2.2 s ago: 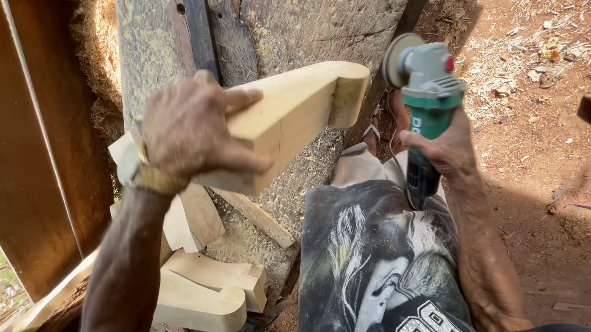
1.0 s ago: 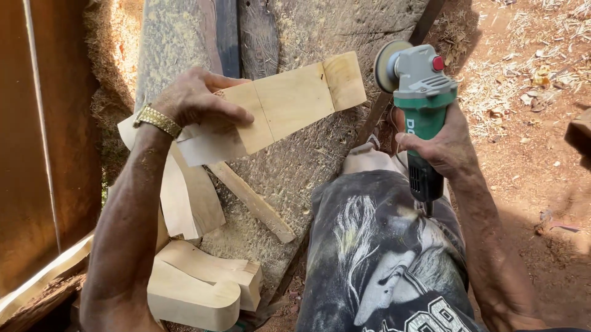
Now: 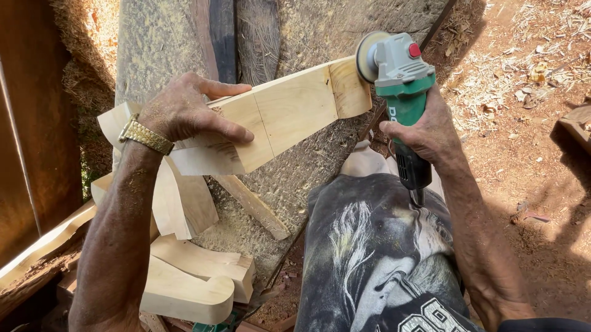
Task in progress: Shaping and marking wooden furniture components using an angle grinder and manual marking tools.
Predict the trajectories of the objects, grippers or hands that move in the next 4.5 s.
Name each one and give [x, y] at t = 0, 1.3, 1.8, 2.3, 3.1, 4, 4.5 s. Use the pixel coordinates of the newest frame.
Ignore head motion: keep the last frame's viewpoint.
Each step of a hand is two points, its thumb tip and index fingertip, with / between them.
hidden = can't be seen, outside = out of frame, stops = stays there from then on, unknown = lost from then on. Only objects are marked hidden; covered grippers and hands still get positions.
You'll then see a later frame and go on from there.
green angle grinder: [404, 106] [490, 127] [460, 137] [474, 139] [461, 146] [446, 141] [397, 116]
pale wooden leg with scroll end: [277, 115] [292, 139] [289, 138] [297, 138] [288, 144] [278, 120] [268, 123]
left hand: [244, 138]/[241, 92] [269, 205]/[267, 163] [258, 204]/[256, 160] [261, 203]/[264, 159] [264, 199]/[260, 167] [237, 147]/[235, 104] [265, 132]/[245, 83]
right hand: [382, 127]/[407, 78] [457, 143]/[506, 104] [429, 155]/[473, 111] [439, 161]/[488, 116] [429, 167]/[474, 114] [416, 164]/[458, 111] [375, 143]/[407, 94]

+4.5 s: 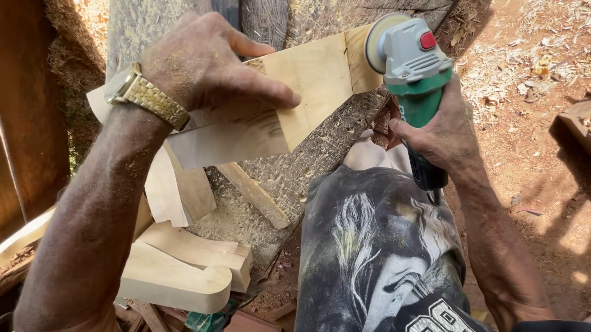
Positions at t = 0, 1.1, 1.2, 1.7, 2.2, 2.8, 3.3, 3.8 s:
green angle grinder: [417, 97] [424, 93] [414, 92] [466, 90] [537, 97] [484, 124] [353, 170] [280, 220]
pale wooden leg with scroll end: [291, 97] [292, 91] [297, 91] [288, 93] [310, 134] [300, 153] [259, 225] [259, 225]
left hand: [285, 109]/[259, 53] [288, 110]/[258, 53] [291, 110]/[259, 54] [274, 106]/[252, 49] [296, 185]/[271, 139] [343, 156]/[299, 137] [357, 245]/[337, 233] [304, 287]/[280, 275]
right hand: [392, 125]/[429, 73] [399, 121]/[438, 56] [391, 122]/[430, 58] [434, 116]/[477, 59] [501, 117]/[543, 68] [438, 153]/[458, 110] [345, 183]/[335, 167] [275, 232]/[269, 213]

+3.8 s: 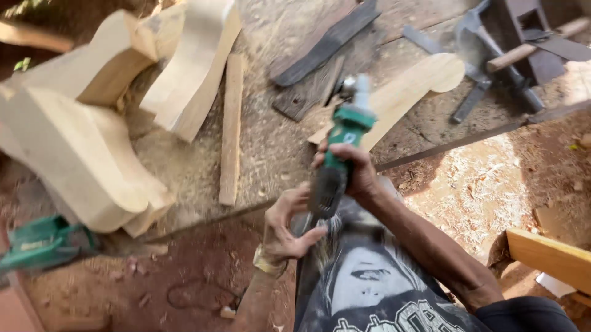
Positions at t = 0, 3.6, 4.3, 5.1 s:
green angle grinder: [342, 148] [344, 118] [322, 117] [322, 117]
pale wooden leg with scroll end: [392, 100] [446, 82] [411, 96] [418, 96]
left hand: [321, 213]/[313, 184] [291, 166]/[267, 172] [305, 151]/[288, 139] [395, 122]/[461, 89]
right hand: [337, 149]/[327, 141] [502, 99]/[513, 90] [537, 80]/[540, 75] [503, 88]/[513, 80]

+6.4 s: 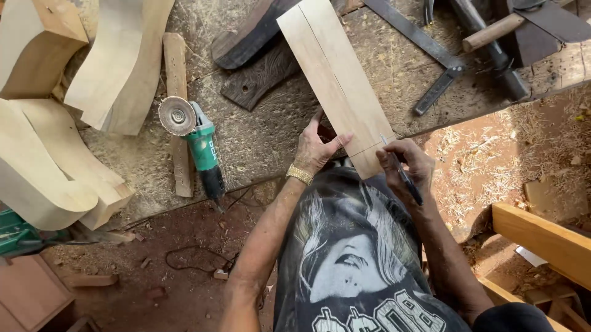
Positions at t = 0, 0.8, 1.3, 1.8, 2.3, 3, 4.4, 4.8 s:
pale wooden leg with scroll end: [337, 83] [335, 86] [342, 90] [339, 94] [343, 98] stops
pen with black cap: [402, 172] [388, 169] [384, 178] [383, 181] [386, 182] [385, 181] [408, 170] [407, 168]
left hand: [351, 133]/[325, 105] [343, 123]/[324, 115] [347, 128]/[329, 111] stops
right hand: [383, 148]/[391, 147] [377, 147]/[383, 148] [371, 156]/[380, 158] [368, 155]/[377, 167] [373, 154]/[381, 167] [370, 155]/[378, 167] [394, 142]/[401, 157] [394, 140]/[401, 157]

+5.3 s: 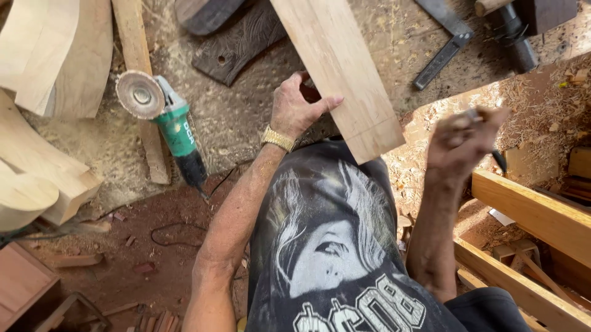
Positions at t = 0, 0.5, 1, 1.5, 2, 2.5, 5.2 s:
pale wooden leg with scroll end: [339, 66] [352, 52] [357, 52] [357, 55] [344, 58] [338, 47] hidden
pen with black cap: [489, 143] [422, 110] [409, 72] [384, 34] [411, 22] [417, 33] [417, 33]
left hand: [341, 97]/[314, 75] [393, 112]/[322, 61] [392, 108]/[320, 62] [392, 113]/[319, 64] [373, 118]/[304, 65] [358, 101]/[300, 53] [128, 183]/[113, 196]
right hand: [489, 114]/[472, 120] [439, 95]/[424, 88] [442, 58]/[432, 53] [399, 31]/[390, 31] outside [375, 101]/[381, 64] unknown

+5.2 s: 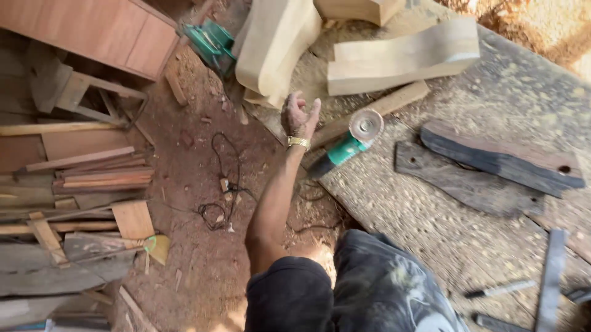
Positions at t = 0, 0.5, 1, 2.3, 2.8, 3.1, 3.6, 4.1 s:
pale wooden leg with scroll end: [272, 37] [274, 37] [270, 32] [496, 247] [463, 237] [456, 232] [463, 240] [463, 240]
dark curved wooden template: [501, 159] [501, 159] [501, 159] [501, 159] [501, 159] [501, 159] [524, 157] [500, 169]
left hand: [320, 103]/[302, 94] [283, 67]/[243, 39] [270, 54]/[264, 42] [458, 233]/[461, 228] [441, 229]/[451, 221] [436, 198]/[430, 187] [475, 158]/[525, 133] [493, 182]/[488, 179]

